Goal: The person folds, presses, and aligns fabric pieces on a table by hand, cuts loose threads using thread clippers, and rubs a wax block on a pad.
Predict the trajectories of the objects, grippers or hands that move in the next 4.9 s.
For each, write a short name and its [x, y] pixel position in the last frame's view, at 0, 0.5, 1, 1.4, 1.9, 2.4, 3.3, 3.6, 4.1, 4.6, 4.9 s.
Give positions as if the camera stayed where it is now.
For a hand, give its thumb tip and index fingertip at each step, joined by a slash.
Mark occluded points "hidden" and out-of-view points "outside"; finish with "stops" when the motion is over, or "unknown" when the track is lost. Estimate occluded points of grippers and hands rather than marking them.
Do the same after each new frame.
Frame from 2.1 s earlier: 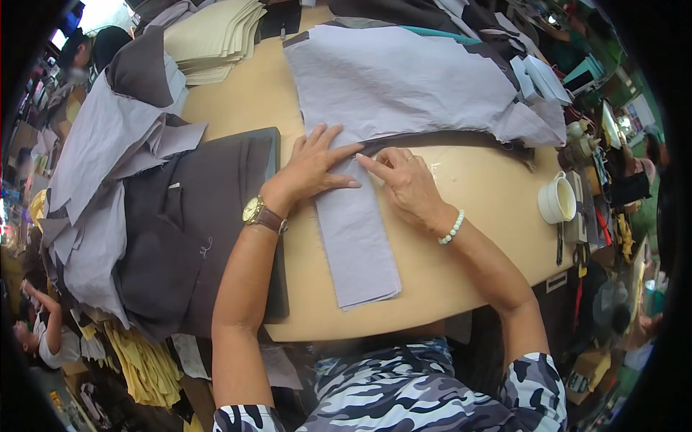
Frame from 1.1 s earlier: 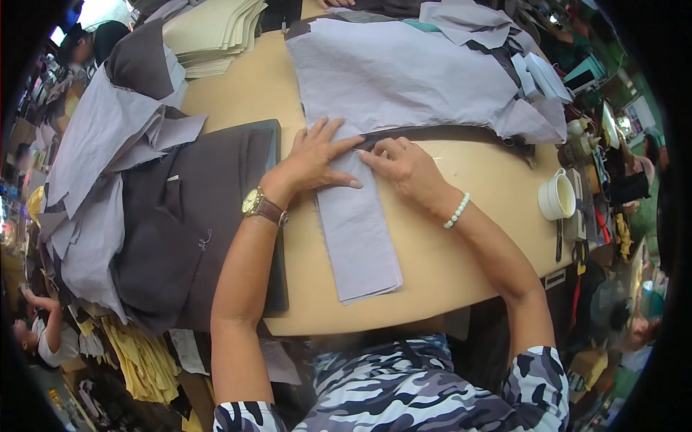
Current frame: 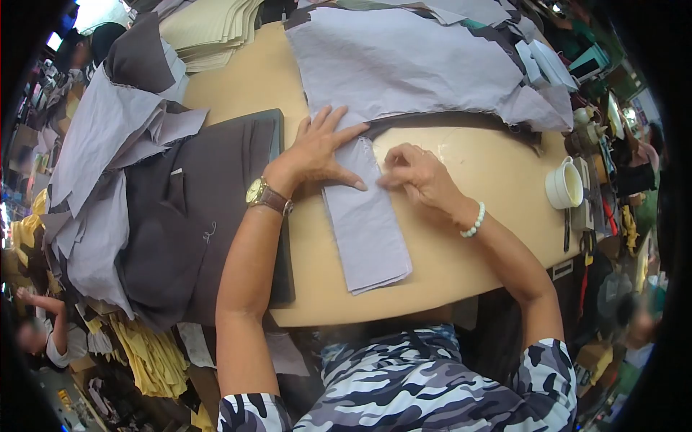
lavender and dark grey fabric panel: [389, 69] [395, 69] [401, 69] [413, 67] [410, 72] [394, 65] [391, 70] [391, 75] stops
right hand: [397, 180]/[379, 176] [401, 193]/[386, 185] [433, 217]/[416, 208] [558, 197]/[575, 190] [579, 207]/[577, 205] [419, 184]/[389, 178] [393, 177]/[373, 172] [413, 255]/[392, 255] [412, 249]/[391, 237] [417, 274]/[405, 257] [417, 262]/[403, 238]

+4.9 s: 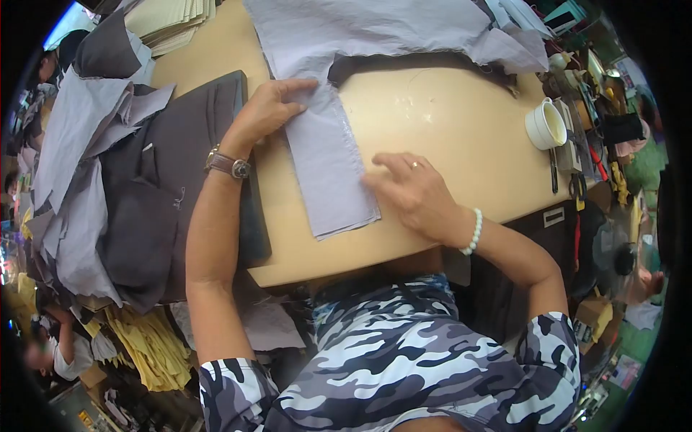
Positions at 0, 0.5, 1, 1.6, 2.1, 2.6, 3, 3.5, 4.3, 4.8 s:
lavender and dark grey fabric panel: [348, 27] [364, 18] [430, 2] outside [415, 9] [415, 6] outside outside outside outside
brown pad with yellowish wax lump: hidden hidden hidden hidden [560, 91] [560, 91] [560, 91] [485, 62] [521, 74] [521, 74]
left hand: [300, 107]/[314, 83] [304, 108]/[316, 84] outside [158, 67]/[180, 31] [510, 58]/[487, 70] [406, 5]/[435, 6] outside outside outside outside
right hand: [390, 198]/[373, 174] [407, 227]/[385, 215] [482, 169]/[488, 136] [517, 93]/[549, 66] unknown

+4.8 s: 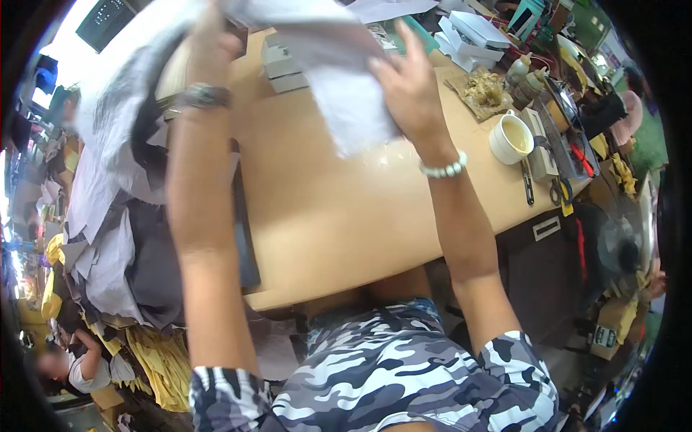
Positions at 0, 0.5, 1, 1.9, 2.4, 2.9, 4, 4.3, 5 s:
lavender and dark grey fabric panel: [243, 13] [297, 88] [295, 81] [309, 79] [319, 84] [303, 91] stops
left hand: [217, 2]/[223, 4] [336, 126]/[323, 126] [364, 86]/[355, 79] [375, 77]/[370, 74] [362, 139]/[347, 150] [373, 156]/[371, 163] [390, 180]/[396, 160] [405, 194]/[412, 173] [404, 198]/[414, 173]
right hand: [369, 64]/[385, 31] [408, 188]/[431, 150] [414, 189]/[437, 153] [417, 203]/[438, 167] [393, 127]/[389, 90] [385, 134]/[378, 99] [410, 105]/[419, 87] [406, 122]/[424, 111] [386, 117]/[398, 81]

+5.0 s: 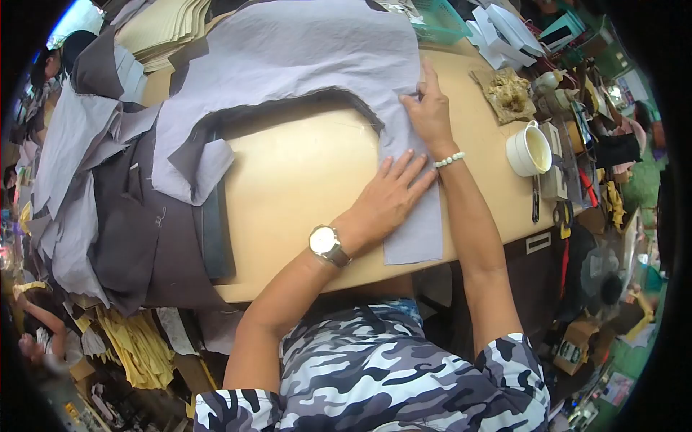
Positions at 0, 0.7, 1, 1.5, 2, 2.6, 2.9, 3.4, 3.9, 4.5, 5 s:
lavender and dark grey fabric panel: [314, 52] [336, 49] [339, 55] [330, 50] [324, 49] [308, 53] [311, 49] [315, 48] [314, 51] [323, 48] [319, 46]
left hand: [412, 195]/[429, 169] [380, 142]/[384, 93] [371, 125]/[376, 113] [380, 125]/[374, 118] [387, 124]/[379, 119] [389, 122]/[381, 118] [374, 132]/[374, 116] [373, 119]/[377, 112] [374, 121]/[375, 112] [372, 120]/[376, 114] [363, 114]/[376, 109]
right hand: [403, 97]/[425, 61] [408, 183]/[420, 133] [533, 167]/[547, 148] [523, 160]/[541, 160] [550, 178]/[541, 157] [409, 160]/[391, 133] [411, 159]/[400, 124] [406, 159]/[394, 124] [401, 157]/[389, 127] [392, 150]/[390, 124] [394, 152]/[385, 132]

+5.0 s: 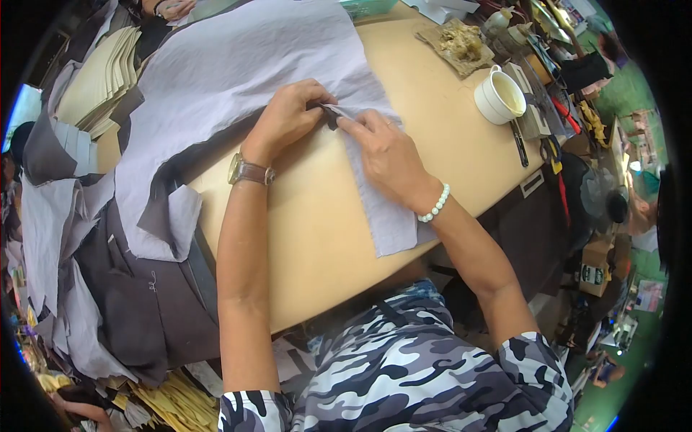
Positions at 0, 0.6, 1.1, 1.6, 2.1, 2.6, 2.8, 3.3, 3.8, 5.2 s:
right hand: [361, 141]/[346, 123] [367, 132]/[345, 124] [367, 135]/[346, 128] [369, 145]/[351, 136] [369, 146]/[349, 126] [524, 125]/[511, 99] [530, 118]/[518, 97] [531, 120]/[522, 114] [383, 144]/[355, 144] [387, 176]/[364, 173]

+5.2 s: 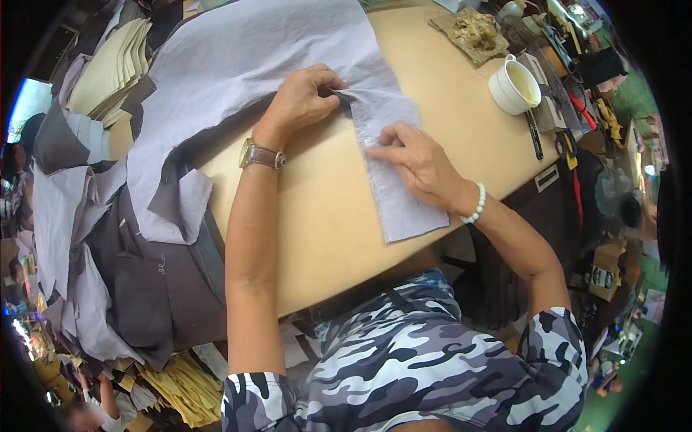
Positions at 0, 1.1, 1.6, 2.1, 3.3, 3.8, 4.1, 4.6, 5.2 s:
lavender and dark grey fabric panel: [265, 52] [263, 65] [253, 70] [253, 73] [220, 48] [212, 48] [196, 60] [207, 56] [190, 71]
left hand: [331, 98]/[339, 90] [337, 97]/[341, 89] [332, 97]/[338, 87] [333, 96]/[340, 87] [219, 82]/[225, 112] [222, 75]/[230, 90] [249, 95]/[253, 100] [160, 221]/[160, 224] [165, 227]/[150, 233]
right hand: [397, 162]/[374, 158] [407, 253]/[387, 233] [412, 258]/[394, 234] [415, 262]/[394, 239] [469, 174]/[477, 142] [466, 172]/[475, 141] [466, 172]/[474, 141] [465, 173]/[474, 141] [461, 168]/[471, 133]

